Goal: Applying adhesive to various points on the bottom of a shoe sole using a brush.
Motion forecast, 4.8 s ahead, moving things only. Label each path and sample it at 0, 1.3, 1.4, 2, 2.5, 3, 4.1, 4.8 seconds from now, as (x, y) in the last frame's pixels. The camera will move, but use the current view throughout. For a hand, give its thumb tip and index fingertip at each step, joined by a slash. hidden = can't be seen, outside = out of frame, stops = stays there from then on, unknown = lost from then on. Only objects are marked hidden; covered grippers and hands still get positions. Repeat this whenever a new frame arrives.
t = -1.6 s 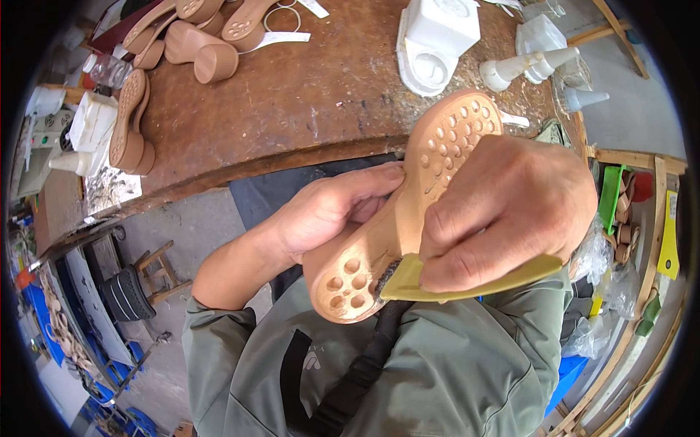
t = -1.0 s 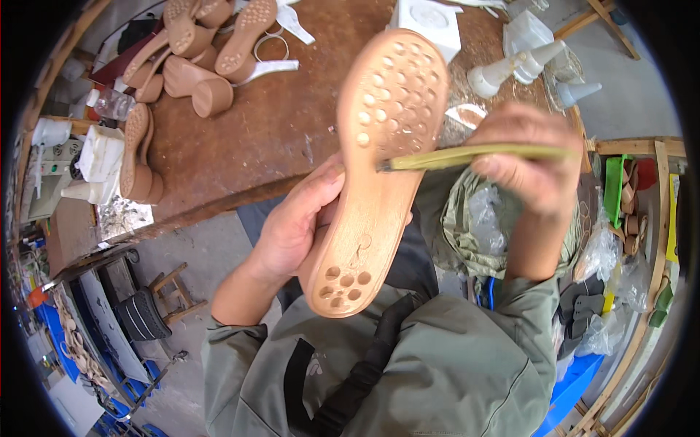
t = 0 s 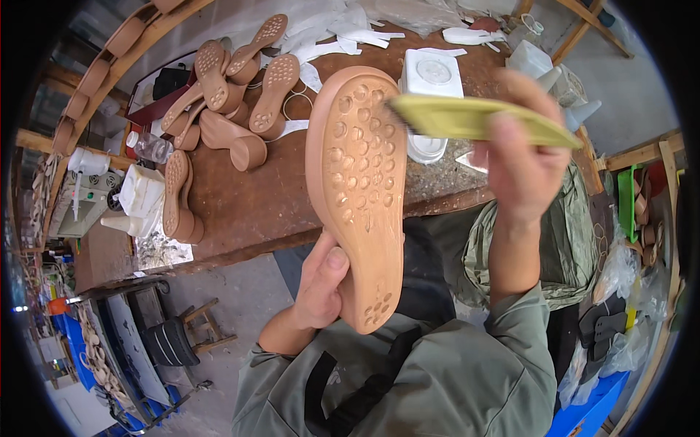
yellow-green glue brush: (481, 119) (444, 169) (442, 167) (392, 135) (417, 170) (446, 188) (386, 203) (475, 216)
tan heeled shoe sole: (361, 197) (280, 220) (201, 230) (55, 134) (52, 129) stops
tan heeled shoe sole: (273, 95) (273, 95) (273, 95) (273, 95) (273, 95) (273, 95) (299, 123) (334, 212)
left hand: (338, 251)/(366, 209) (301, 259)/(266, 221) (228, 273)/(197, 230) (56, 127)/(52, 131) (177, 193)/(167, 203) (229, 82)/(220, 95) (311, 145)/(294, 126) (293, 285)/(276, 144)
right hand: (496, 136)/(491, 102) (434, 150)/(431, 130) (431, 145)/(427, 124) (384, 122)/(384, 110) (405, 150)/(403, 150) (413, 188)/(424, 170) (357, 228)/(384, 157) (445, 251)/(433, 193)

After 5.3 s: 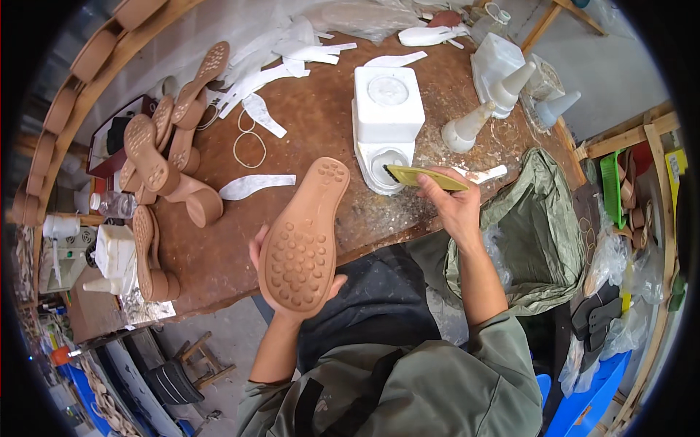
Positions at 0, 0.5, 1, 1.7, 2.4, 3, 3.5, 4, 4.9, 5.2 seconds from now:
yellow-green glue brush: (424, 178) (411, 179) (422, 185) (411, 228) (399, 326) (372, 364) (366, 398) (435, 243) (414, 181) (358, 245)
tan heeled shoe sole: (305, 235) (321, 243) hidden hidden hidden hidden (333, 289) (313, 239) (316, 201) (314, 208)
left hand: (344, 281)/(272, 232) (350, 303)/(297, 240) unknown
right hand: (422, 179)/(422, 171) (406, 180)/(407, 174) (418, 175)/(417, 177) (406, 230)/(404, 214) (391, 333)/(399, 313) (364, 370)/(374, 354) (360, 399)/(361, 390) (441, 243)/(438, 231) (412, 174)/(410, 177) (357, 245)/(356, 231)

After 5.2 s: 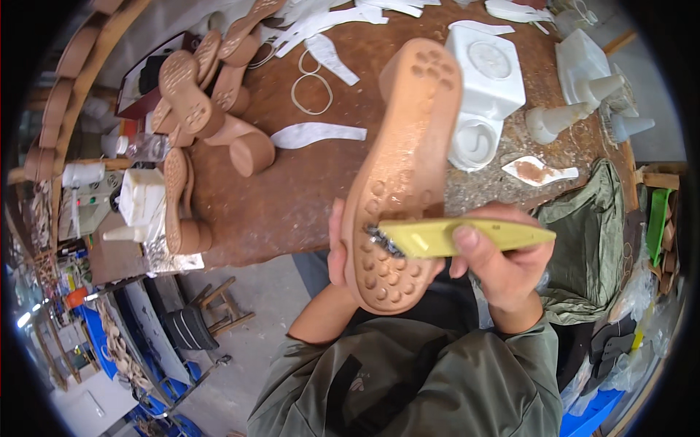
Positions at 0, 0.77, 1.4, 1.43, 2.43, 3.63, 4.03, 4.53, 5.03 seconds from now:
yellow-green glue brush: (459, 237) (416, 388) (406, 419) (406, 420) (433, 422) (413, 350) (422, 368) (476, 379) (478, 311)
tan heeled shoe sole: (402, 177) (403, 281) (401, 354) (401, 357) hidden (376, 321) (373, 321) (371, 314) (319, 253)
left hand: (445, 260)/(370, 240) (280, 330)/(307, 271) (406, 392)/(324, 343) (406, 392)/(323, 346) unknown
right hand: (461, 238)/(457, 218) (408, 387)/(421, 377) (405, 418)/(409, 417) (405, 419)/(408, 418) (435, 420)/(434, 421) (409, 354)/(417, 340) (421, 376)/(428, 360) (500, 394)/(498, 364) (468, 362)/(455, 244)

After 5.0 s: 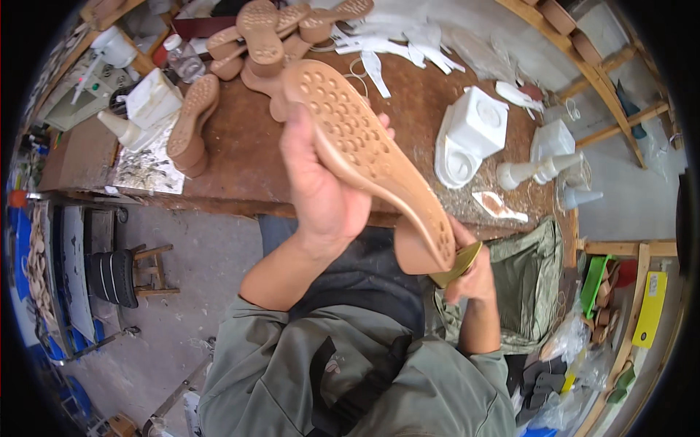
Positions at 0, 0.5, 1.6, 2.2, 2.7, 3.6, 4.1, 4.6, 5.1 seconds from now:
yellow-green glue brush: (457, 265) (478, 266) (487, 274) (486, 269) (449, 248) (470, 184) (483, 190) (485, 203) (476, 265)
tan heeled shoe sole: (372, 164) (388, 167) (386, 189) (397, 181) (374, 156) (392, 188) (419, 189) (435, 203) (433, 208)
left hand: (281, 116)/(352, 92) (408, 212)/(397, 117) (426, 250)/(355, 105) (422, 211)/(337, 75) (336, 158)/(389, 134) (377, 180)/(397, 188) (401, 182)/(420, 197) (407, 214)/(425, 214) (399, 230)/(423, 215)
right hand: (450, 308)/(442, 216) (427, 288)/(452, 222) (447, 316)/(455, 242) (448, 305)/(456, 237) (428, 258)/(446, 210) (467, 184)/(467, 181) (484, 185)/(480, 184) (482, 205)/(487, 194) (469, 267)/(477, 256)

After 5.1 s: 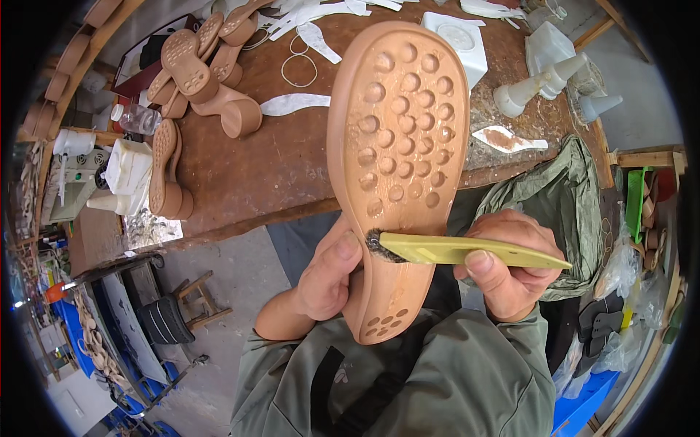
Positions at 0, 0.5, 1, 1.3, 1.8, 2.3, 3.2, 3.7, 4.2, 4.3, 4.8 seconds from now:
yellow-green glue brush: (468, 251) (454, 305) (432, 334) (429, 349) (427, 358) (445, 350) (489, 235) (475, 131) (501, 165) (505, 172) (473, 168)
tan heeled shoe sole: (398, 186) (374, 190) (370, 199) (381, 207) (409, 245) (398, 275) (382, 197) (348, 184) (378, 167) (388, 165) (321, 144)
left hand: (349, 235)/(395, 193) (309, 206)/(364, 160) (296, 186)/(354, 151) (318, 182)/(379, 163) (375, 205)/(417, 206) (396, 227)/(433, 244) (340, 231)/(379, 185) (299, 206)/(353, 174) (353, 219)/(350, 157) (362, 229)/(352, 160) (255, 157)/(317, 142)
right hand: (459, 256)/(468, 239) (446, 308)/(457, 291) (427, 340)/(437, 323) (426, 349)/(428, 335) (429, 364)/(421, 348) (425, 359)/(420, 339) (485, 232)/(479, 208) (474, 151)/(467, 126) (488, 136)/(481, 110) (476, 155)/(490, 108) (447, 149)/(450, 128)

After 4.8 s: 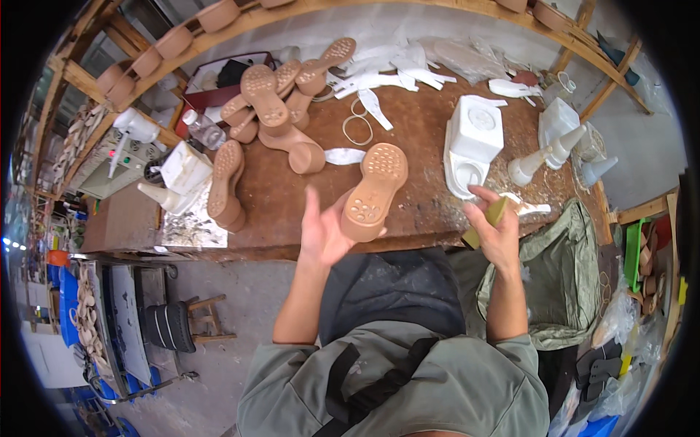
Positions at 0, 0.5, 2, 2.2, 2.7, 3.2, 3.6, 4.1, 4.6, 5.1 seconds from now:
yellow-green glue brush: (486, 221) (491, 219) (485, 226) (492, 216) (520, 179) (492, 188) (484, 189) (487, 188) (488, 178) (518, 175)
tan heeled shoe sole: (374, 192) (256, 148) (135, 49) stops
tan heeled shoe sole: (325, 64) (325, 64) (363, 144) (360, 177) (371, 142) (406, 187) (409, 206) (415, 209) (426, 215) (431, 237)
left hand: (326, 191)/(372, 190) (272, 228)/(210, 192) (345, 142)/(350, 139) (362, 177)/(352, 159) (386, 163)/(349, 108) (417, 239)/(373, 179) (413, 262)/(387, 207) (411, 260)/(387, 207) (432, 300)/(412, 241) (428, 334)/(414, 271)
right hand: (468, 205)/(471, 190) (479, 199)/(479, 186) (478, 209)/(473, 200) (498, 197)/(488, 202) (523, 176)/(516, 170) (490, 185)/(490, 182) (483, 189)/(484, 184) (484, 186)/(482, 185) (491, 179)/(489, 172) (525, 178)/(519, 169)

